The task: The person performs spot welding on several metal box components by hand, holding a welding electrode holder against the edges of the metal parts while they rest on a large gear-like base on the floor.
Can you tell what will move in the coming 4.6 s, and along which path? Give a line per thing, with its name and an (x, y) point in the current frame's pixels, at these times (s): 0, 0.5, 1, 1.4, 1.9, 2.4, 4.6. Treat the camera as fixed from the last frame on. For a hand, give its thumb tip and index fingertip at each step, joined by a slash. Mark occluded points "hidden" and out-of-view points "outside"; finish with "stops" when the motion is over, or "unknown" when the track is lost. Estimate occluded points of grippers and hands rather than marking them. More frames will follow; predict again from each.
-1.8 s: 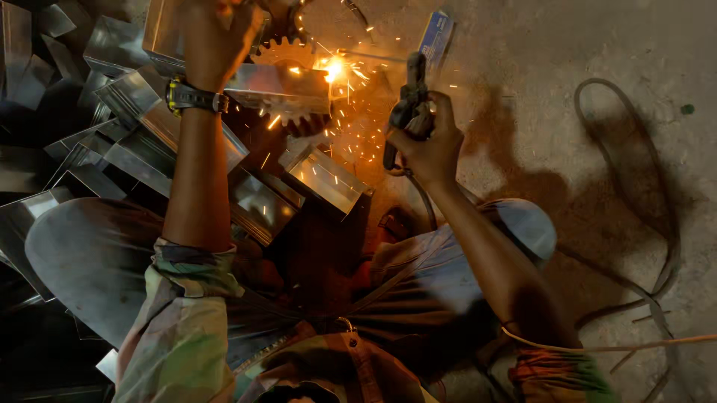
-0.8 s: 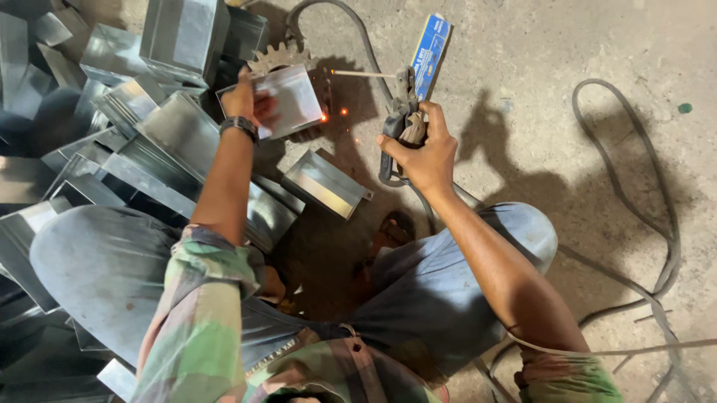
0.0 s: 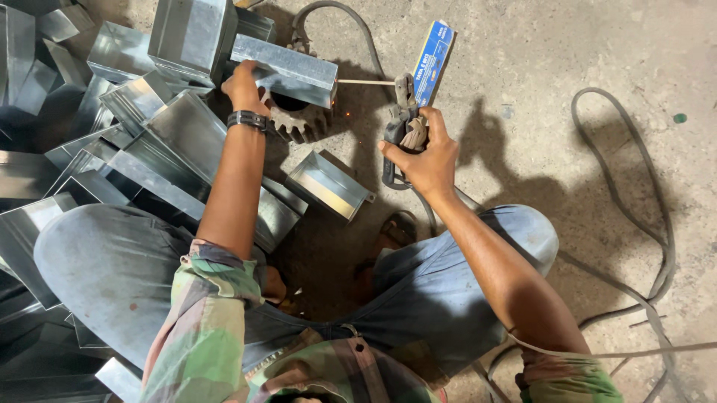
sheet metal box: (285, 71) (281, 71) (281, 71) (281, 71) (285, 73) (285, 79) (282, 88)
left hand: (251, 59)/(245, 69) (203, 49)/(200, 52) (205, 51)/(203, 56) (212, 56)/(207, 65) (262, 62)/(257, 68) (281, 52)/(275, 51) unknown

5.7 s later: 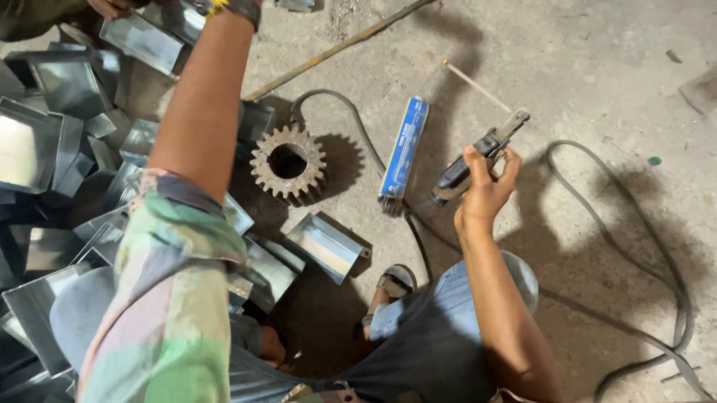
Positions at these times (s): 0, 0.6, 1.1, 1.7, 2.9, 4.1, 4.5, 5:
welding electrode holder with rod: (479, 154) (458, 148) (442, 147) (429, 145) (383, 161) (382, 158) (378, 159) (390, 157)
sheet metal box: (326, 247) (320, 235) (329, 230) (348, 202) (284, 124) (284, 124) (284, 124) (284, 131)
left hand: (284, 109)/(286, 88) (337, 216)/(329, 222) (370, 241)/(355, 244) (375, 225)/(372, 223) (260, 145)/(256, 139) (249, 142)/(246, 140) (246, 138)/(238, 136) (264, 124)/(257, 128)
right hand: (470, 149)/(493, 143) (447, 147)/(470, 139) (431, 149)/(455, 136) (417, 149)/(441, 135) (366, 175)/(391, 151) (371, 176)/(387, 151) (367, 177)/(385, 152) (371, 167)/(405, 148)

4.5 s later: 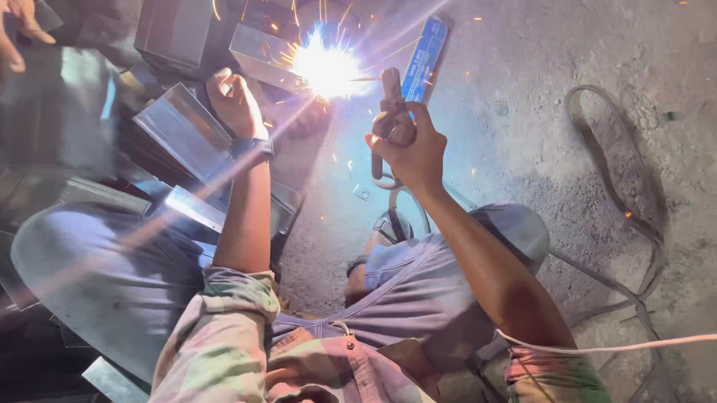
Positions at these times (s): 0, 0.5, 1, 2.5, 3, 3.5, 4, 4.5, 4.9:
sheet metal box: (278, 62) (282, 72) (294, 86) (283, 90) (283, 90) (285, 91) (267, 106) (263, 64) (273, 67)
left hand: (239, 76)/(229, 72) (259, 60)/(251, 64) (300, 51)/(297, 48) (263, 17)/(257, 19) (280, 45)/(268, 31) (281, 108)/(278, 80) (290, 118)/(287, 108) (264, 71)/(274, 58) (277, 77)/(282, 58)
right hand: (375, 138)/(398, 110) (380, 126)/(421, 106) (376, 133)/(421, 109) (364, 144)/(397, 116) (372, 139)/(403, 109) (377, 127)/(416, 105) (372, 129)/(413, 104) (373, 131)/(411, 101) (366, 138)/(404, 104)

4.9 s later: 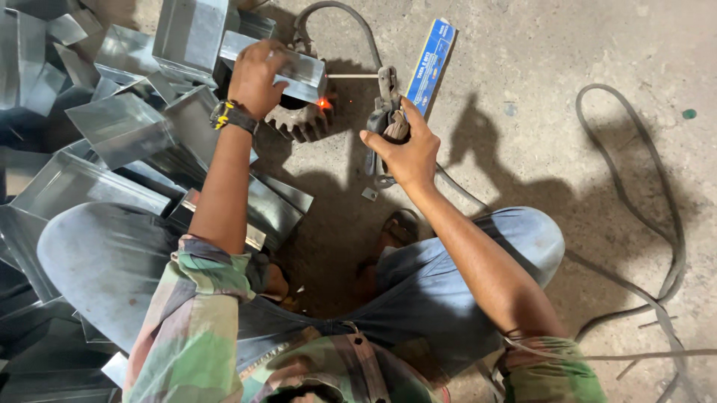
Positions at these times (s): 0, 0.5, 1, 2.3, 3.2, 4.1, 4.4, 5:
welding electrode holder with rod: (387, 115) (379, 118) (381, 119) (384, 116) (375, 120) (389, 122) (430, 87) (514, 91)
sheet metal box: (274, 67) (279, 64) (279, 64) (277, 80) (281, 89) (280, 89) (280, 89) (318, 135)
left hand: (279, 78)/(283, 59) (210, 25)/(207, 19) (210, 22)/(204, 17) (298, 63)/(293, 61) (253, 15)/(244, 19) (253, 16)/(242, 21) (289, 91)/(278, 48) (317, 133)/(318, 108)
right hand: (365, 134)/(403, 100) (361, 136)/(394, 99) (360, 135)/(392, 96) (361, 128)/(401, 95) (355, 134)/(386, 99) (364, 131)/(389, 95) (410, 89)/(439, 66) (512, 79)/(529, 72)

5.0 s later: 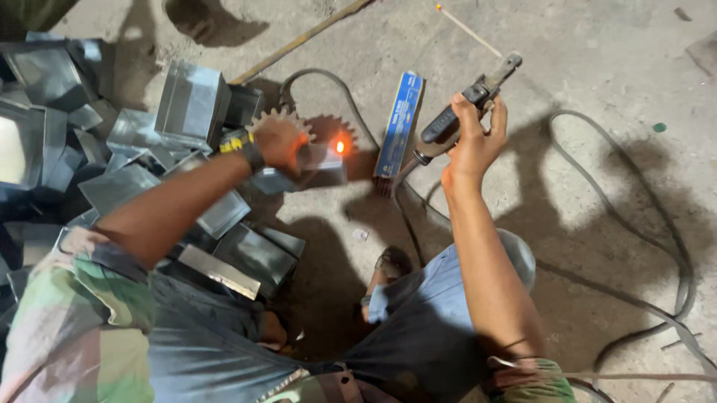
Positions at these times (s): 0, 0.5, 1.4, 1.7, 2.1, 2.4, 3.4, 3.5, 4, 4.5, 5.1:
welding electrode holder with rod: (465, 109) (458, 103) (389, 123) (382, 129) (371, 138) (369, 138) (354, 153) stops
sheet metal box: (207, 199) (207, 199) (201, 207) (184, 159) (246, 130) stops
left hand: (300, 167)/(300, 145) (241, 39)/(218, 29) (254, 191)/(244, 193) (243, 145)/(239, 142) (274, 127)/(272, 128) (161, 121)/(161, 129) (158, 78)/(161, 81) (164, 76)/(170, 79) (174, 78)/(174, 82) (164, 82)/(162, 81) (102, 143)/(106, 141)
right hand: (460, 97)/(476, 91) (455, 94)/(472, 84) (379, 123)/(395, 99) (371, 130)/(385, 108) (357, 148)/(383, 116) (354, 149)/(372, 120) (341, 168)/(366, 127) (338, 168)/(364, 128) (338, 167)/(361, 127) (339, 166)/(359, 131) (334, 161)/(357, 124)

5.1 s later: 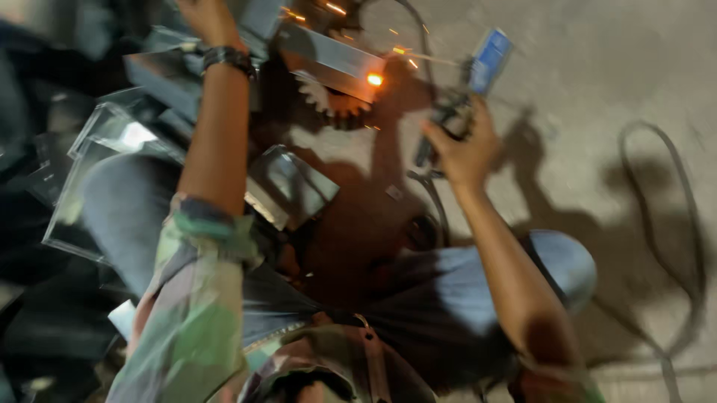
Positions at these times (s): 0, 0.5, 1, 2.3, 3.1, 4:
welding electrode holder with rod: (448, 118) (478, 116) (485, 108) (453, 115) (441, 117) (444, 120)
sheet metal box: (330, 63) (330, 63) (351, 55) stops
left hand: outside (70, 49)/(101, 51) (327, 22)/(293, 40) (371, 39)/(371, 32) outside outside
right hand: (427, 123)/(469, 92) (458, 122)/(494, 94) (458, 115)/(503, 92) (429, 123)/(477, 98) (418, 129)/(459, 102) (420, 133)/(457, 104)

